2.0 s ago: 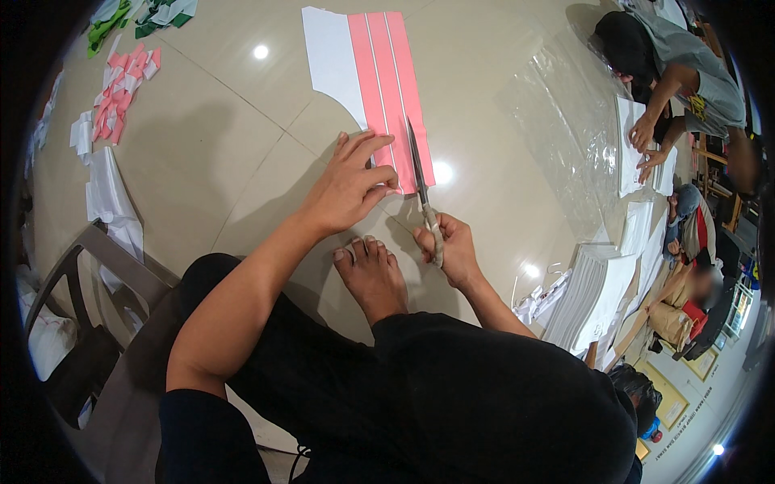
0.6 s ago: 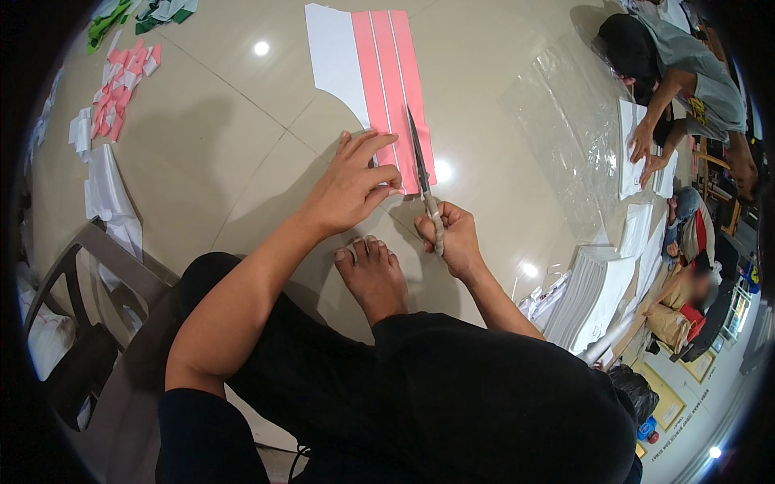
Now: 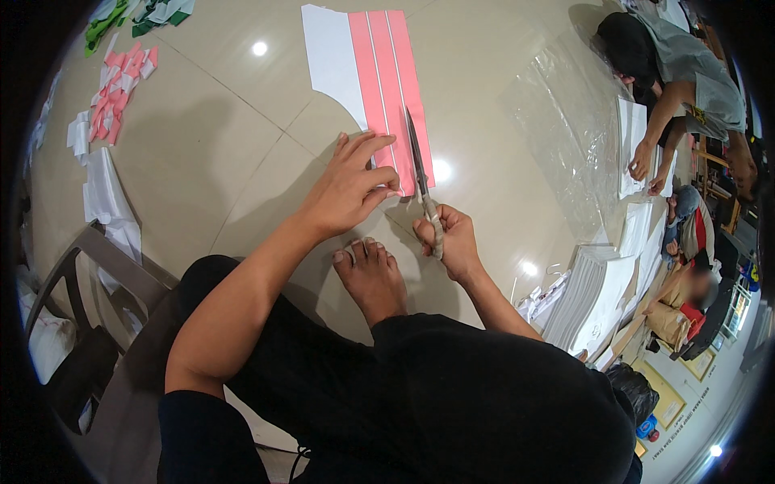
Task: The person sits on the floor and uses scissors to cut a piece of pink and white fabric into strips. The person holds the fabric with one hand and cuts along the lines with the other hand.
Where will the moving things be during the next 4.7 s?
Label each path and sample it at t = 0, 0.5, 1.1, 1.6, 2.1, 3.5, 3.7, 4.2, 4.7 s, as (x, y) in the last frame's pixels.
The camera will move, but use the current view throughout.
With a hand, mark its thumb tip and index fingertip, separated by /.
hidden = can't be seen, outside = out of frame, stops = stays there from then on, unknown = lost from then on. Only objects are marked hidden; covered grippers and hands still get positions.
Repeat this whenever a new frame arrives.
large metal scissors with wrapped handles: (425, 191) (423, 182) (422, 182) (422, 170) (422, 172) (419, 161) (419, 163) (421, 163) (419, 155)
right hand: (414, 220)/(426, 226) (412, 210)/(422, 215) (412, 210)/(425, 218) (409, 199)/(419, 205) (410, 203)/(418, 207) (405, 190)/(417, 197) (406, 192)/(415, 196) (406, 193)/(416, 197) (405, 185)/(414, 189)

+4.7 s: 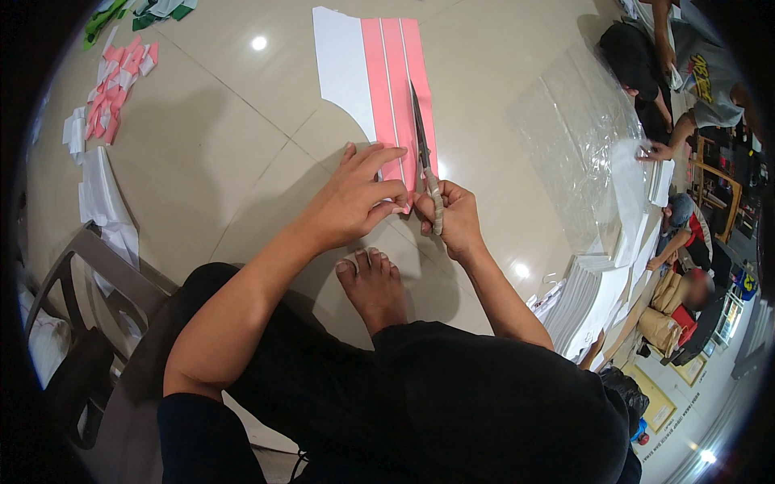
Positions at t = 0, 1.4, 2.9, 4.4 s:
large metal scissors with wrapped handles: (426, 165) (424, 153) (422, 136) (423, 121)
right hand: (411, 195)/(420, 198) (410, 185)/(420, 189) (410, 168)/(420, 173) (411, 150)/(420, 157)

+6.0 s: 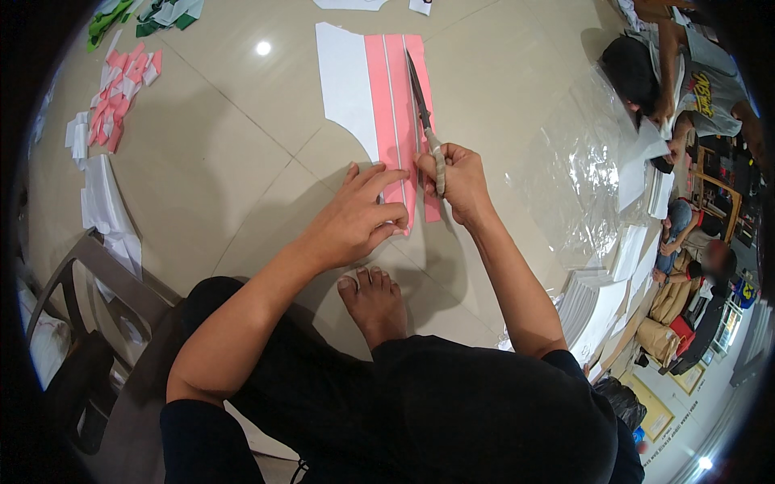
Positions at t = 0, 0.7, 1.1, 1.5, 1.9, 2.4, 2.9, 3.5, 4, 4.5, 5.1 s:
large metal scissors with wrapped handles: (427, 126) (427, 118) (426, 112) (425, 109) (427, 107) (427, 106) (425, 101) (493, 139) (503, 185) (503, 183) (486, 210)
pink and white striped fabric panel: (375, 109) (374, 109) (375, 109) (374, 109) (374, 109) (374, 108) (378, 116) (381, 124) (381, 124) (381, 124) (385, 118)
narrow pink fabric strip: (430, 121) (430, 121) (430, 121) (430, 121) (430, 121) (430, 121) (430, 121) (427, 122) (416, 105) (108, 57) hidden
right hand: (418, 158)/(427, 164) (415, 147)/(427, 155) (416, 142)/(425, 150) (415, 140)/(424, 147) (417, 137)/(426, 143) (418, 139)/(427, 144) (418, 132)/(427, 138) (476, 151)/(475, 165) (486, 196)/(488, 211) (485, 196)/(488, 211) (466, 232)/(471, 240)

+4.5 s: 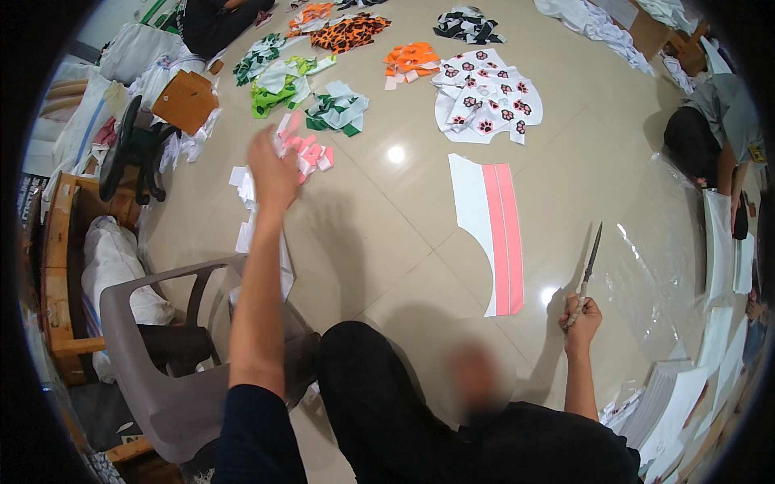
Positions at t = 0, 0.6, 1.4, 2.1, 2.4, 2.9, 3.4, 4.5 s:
large metal scissors with wrapped handles: (586, 280) (572, 304) (554, 361) (540, 372) (525, 376) (520, 370) stops
pink and white striped fabric panel: (492, 227) (493, 226) (503, 228) (505, 240) (510, 244) (510, 249) hidden (509, 252)
left hand: (294, 149)/(278, 127) (505, 248)/(495, 211) (519, 322)/(526, 312) (507, 320)/(516, 305) (513, 301)/(512, 262) (511, 307)/(513, 266) unknown
right hand: (572, 292)/(574, 305) (555, 323)/(559, 331) (534, 383)/(542, 391) (522, 395)/(530, 403) (453, 364)/(457, 354) (440, 362)/(443, 352) (493, 385)/(496, 383) (511, 395)/(518, 401)

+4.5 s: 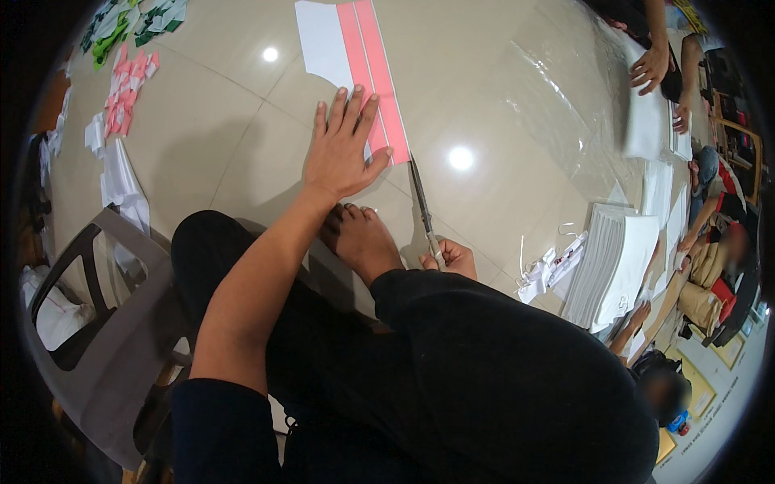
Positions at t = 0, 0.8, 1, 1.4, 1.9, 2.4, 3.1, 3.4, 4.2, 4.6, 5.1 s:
large metal scissors with wrapped handles: (426, 217) (426, 216) (426, 215) (426, 216) (426, 216) (426, 209) (424, 208) (423, 204) stops

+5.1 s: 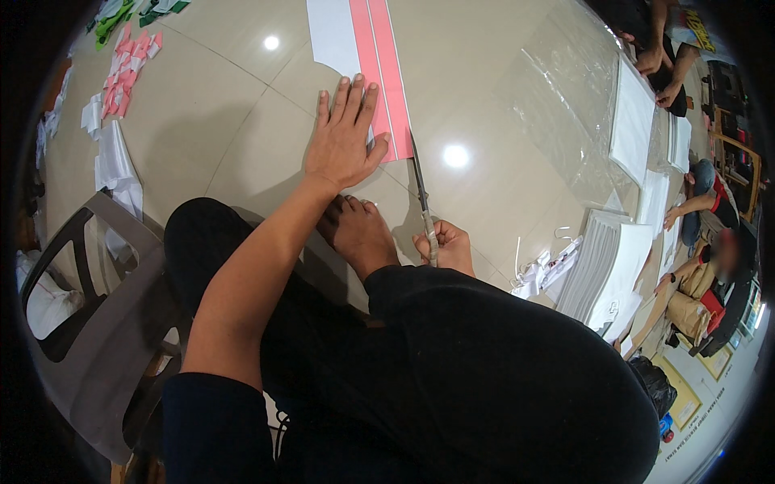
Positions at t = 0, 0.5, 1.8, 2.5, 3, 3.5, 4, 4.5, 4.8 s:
large metal scissors with wrapped handles: (423, 196) (423, 194) (420, 186) (418, 179) (418, 175) (418, 174) (419, 166) stops
right hand: (414, 239)/(426, 245) (412, 235)/(424, 241) (409, 223)/(420, 229) (407, 216)/(419, 222) (405, 211)/(418, 218) (406, 210)/(419, 217) (406, 204)/(419, 210) stops

